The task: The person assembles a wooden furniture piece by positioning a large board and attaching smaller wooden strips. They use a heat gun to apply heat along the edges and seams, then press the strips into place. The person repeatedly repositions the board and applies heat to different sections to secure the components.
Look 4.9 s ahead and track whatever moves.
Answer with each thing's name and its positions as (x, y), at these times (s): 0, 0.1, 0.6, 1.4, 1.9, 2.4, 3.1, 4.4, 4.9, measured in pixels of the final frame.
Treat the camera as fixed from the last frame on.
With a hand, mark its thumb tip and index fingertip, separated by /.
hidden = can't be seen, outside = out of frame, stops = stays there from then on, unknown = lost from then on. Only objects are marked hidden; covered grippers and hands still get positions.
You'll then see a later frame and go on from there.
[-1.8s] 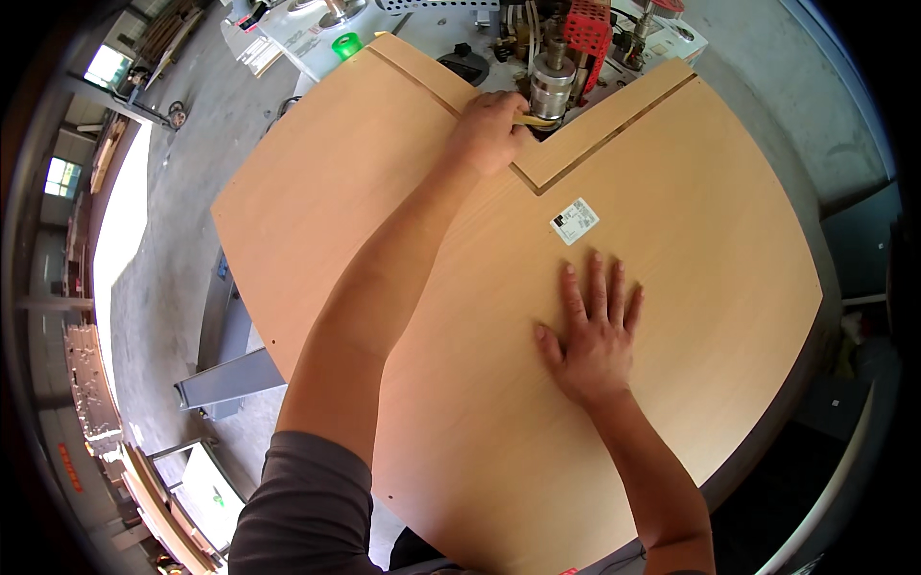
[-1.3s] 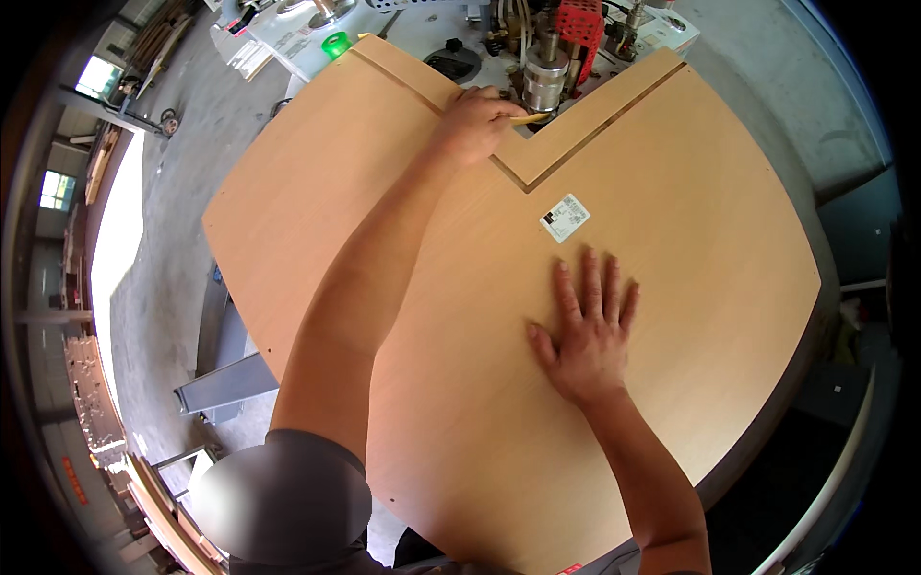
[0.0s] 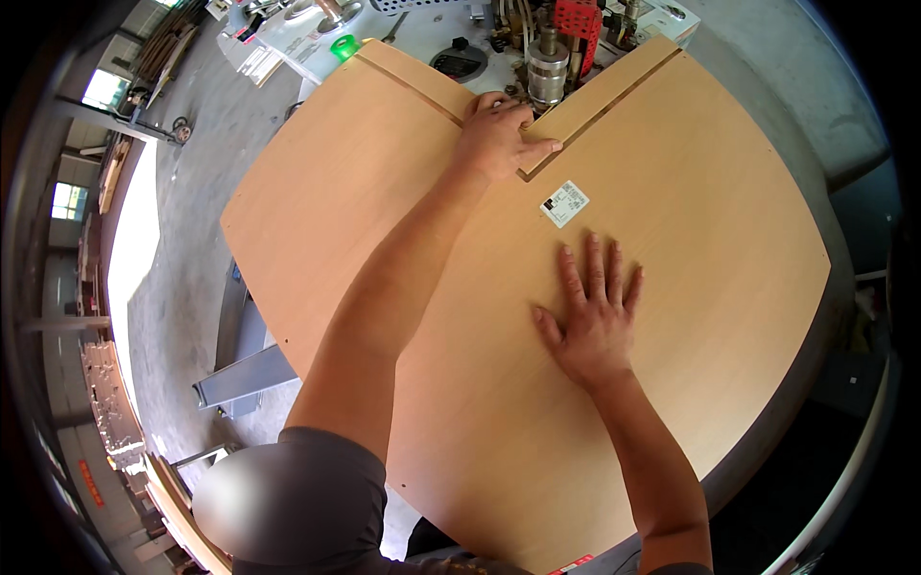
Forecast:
large L-shaped wooden board: (504, 276) (499, 277) (503, 290) (496, 332) (532, 338) (525, 337) (587, 320) (508, 358) (495, 358)
left hand: (551, 149)/(523, 125) (542, 146)/(513, 128) (529, 119)/(505, 98) (658, 506)/(667, 489) (700, 416)/(694, 396) (683, 441)/(674, 423) (628, 476)/(631, 455) (618, 461)/(612, 446) (610, 465)/(606, 451)
right hand: (544, 309)/(569, 249) (591, 305)/(612, 246) unknown

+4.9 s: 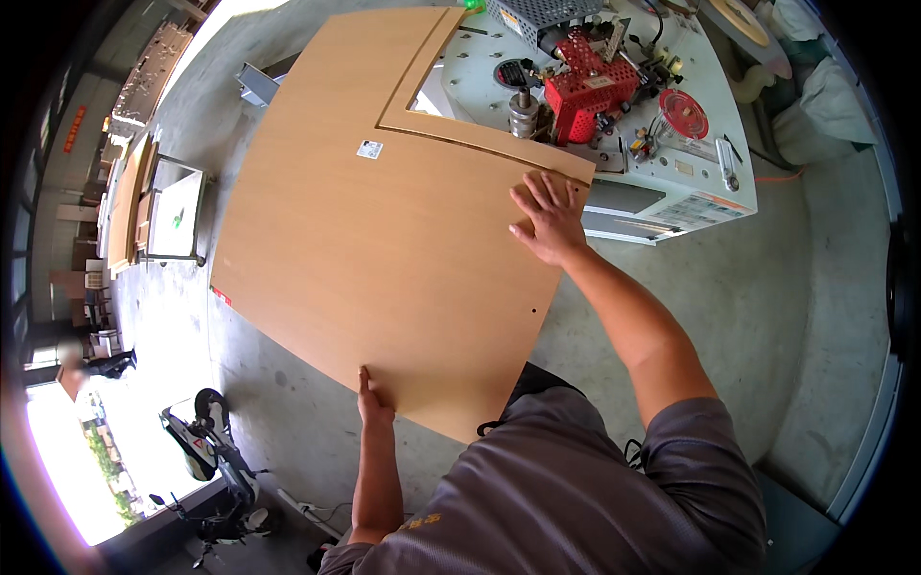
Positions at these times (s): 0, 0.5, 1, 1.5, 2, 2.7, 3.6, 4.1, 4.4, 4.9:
large L-shaped wooden board: (360, 218) (355, 222) (351, 230) (347, 234) (340, 235) (332, 246) (325, 255) (317, 244) (304, 260) (289, 273)
left hand: (359, 367)/(372, 366) (361, 373)/(374, 370) (364, 380)/(379, 377) (369, 386)/(382, 378) (367, 388)/(382, 381) (363, 392)/(380, 385) (363, 399)/(379, 393) (372, 394)/(387, 388) (364, 401)/(379, 394) (300, 405)/(316, 389)

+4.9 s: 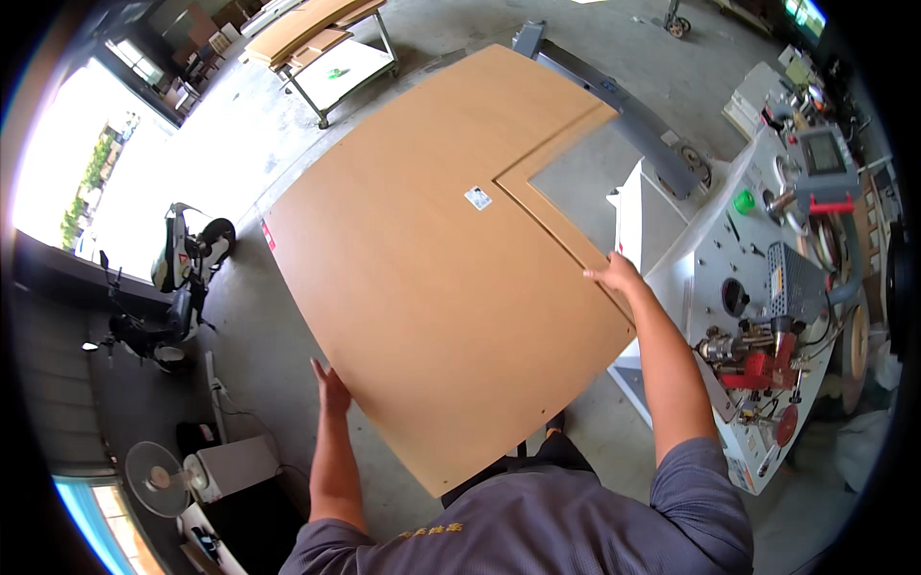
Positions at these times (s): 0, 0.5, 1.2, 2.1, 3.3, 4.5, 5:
large L-shaped wooden board: (432, 252) (439, 242) (412, 241) (271, 504) outside outside outside
left hand: (326, 358)/(349, 354) (325, 335)/(338, 339) (334, 347)/(351, 356) outside outside outside outside
right hand: (583, 275)/(602, 260) (544, 227)/(547, 234) (465, 231)/(471, 230) (333, 540)/(332, 520) outside outside outside

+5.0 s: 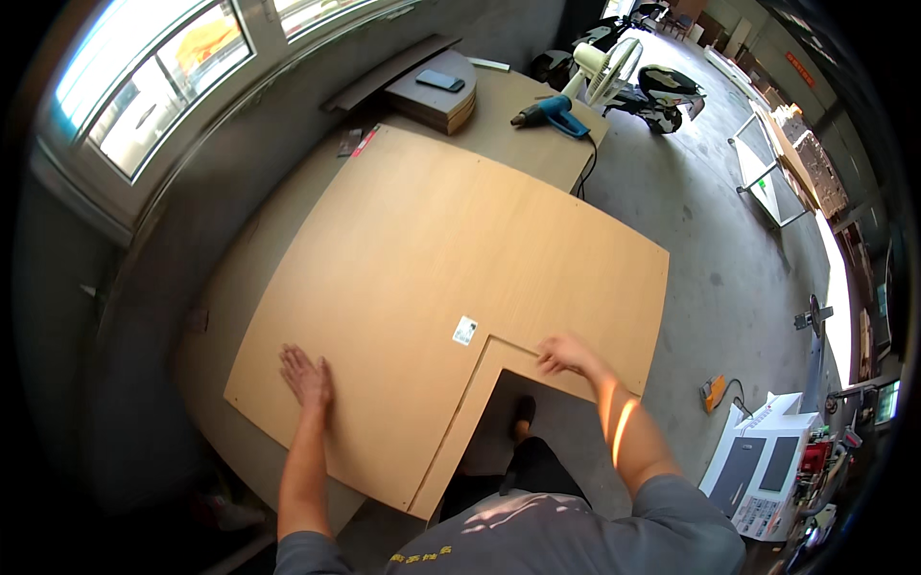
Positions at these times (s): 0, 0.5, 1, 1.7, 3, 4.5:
blue heat gun: (550, 111) (550, 111) (546, 125) (809, 325) (769, 390) (726, 148)
left hand: (322, 358)/(292, 344) (412, 282)/(384, 258) (419, 285)/(389, 261) (409, 277)/(387, 255) (646, 376)/(644, 383) (634, 130)/(643, 129)
right hand: (537, 339)/(535, 347) (569, 144)/(580, 137) (571, 148)/(579, 134) (802, 368)/(816, 359) (744, 411)/(752, 404) (723, 174)/(723, 173)

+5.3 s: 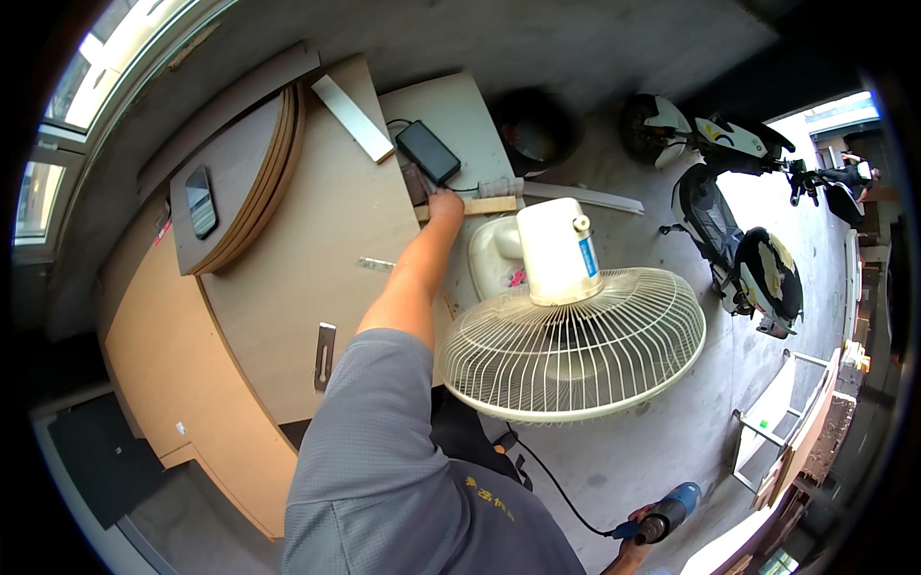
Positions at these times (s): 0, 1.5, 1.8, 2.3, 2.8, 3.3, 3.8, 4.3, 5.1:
blue heat gun: (668, 515) (552, 553) outside outside (244, 531) (188, 527) (224, 547) (208, 533) (218, 515)
long wooden block: (472, 207) (259, 453) (213, 477) (161, 426) (153, 383) stops
left hand: (451, 208)/(450, 203) (279, 477)/(265, 465) (223, 485)/(226, 482) (169, 440)/(163, 429) (156, 427)/(153, 412) (176, 531)/(174, 522) (151, 507)/(162, 507) (145, 489)/(155, 487) (152, 376)/(150, 359)
right hand: (640, 511)/(648, 508) (531, 555)/(528, 554) outside outside (237, 537)/(241, 536) (199, 532)/(206, 532) (220, 548)/(225, 548) (206, 536)/(211, 537) (211, 517)/(216, 518)

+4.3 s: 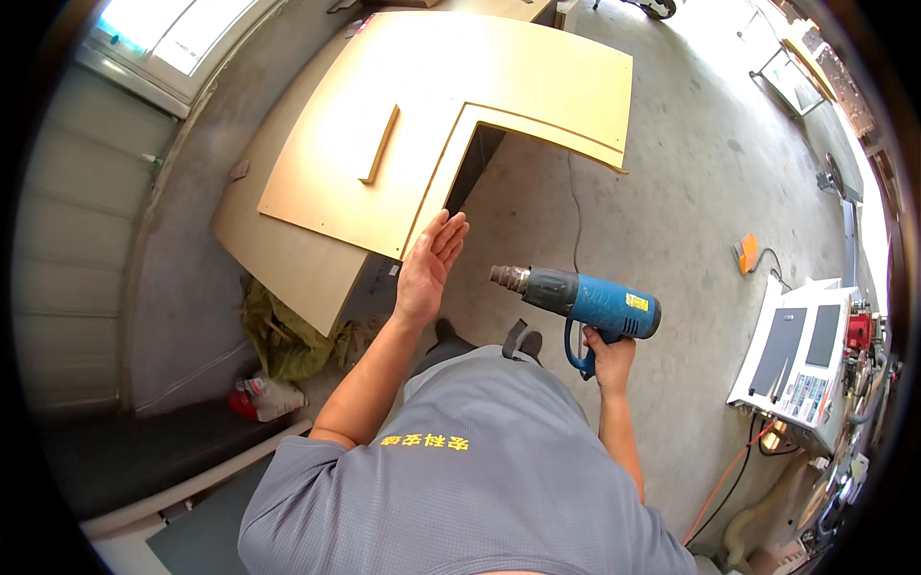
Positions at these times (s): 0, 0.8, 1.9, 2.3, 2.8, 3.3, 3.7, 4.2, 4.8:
blue heat gun: (587, 300) (569, 276) (543, 182) (549, 185) (544, 205) (535, 213) (531, 211) (530, 210) (535, 204)
left hand: (423, 234)/(450, 213) (366, 172)/(359, 157) (363, 155)/(362, 141) (400, 102)/(396, 93) (430, 79)/(429, 72) stops
right hand: (585, 328)/(593, 327) (560, 300)/(567, 303) (543, 201)/(547, 206) (544, 201)/(548, 208) (541, 216)/(547, 220) (536, 223)/(542, 226) (531, 222)/(537, 225) (530, 221)/(535, 223) (536, 216)/(541, 216)

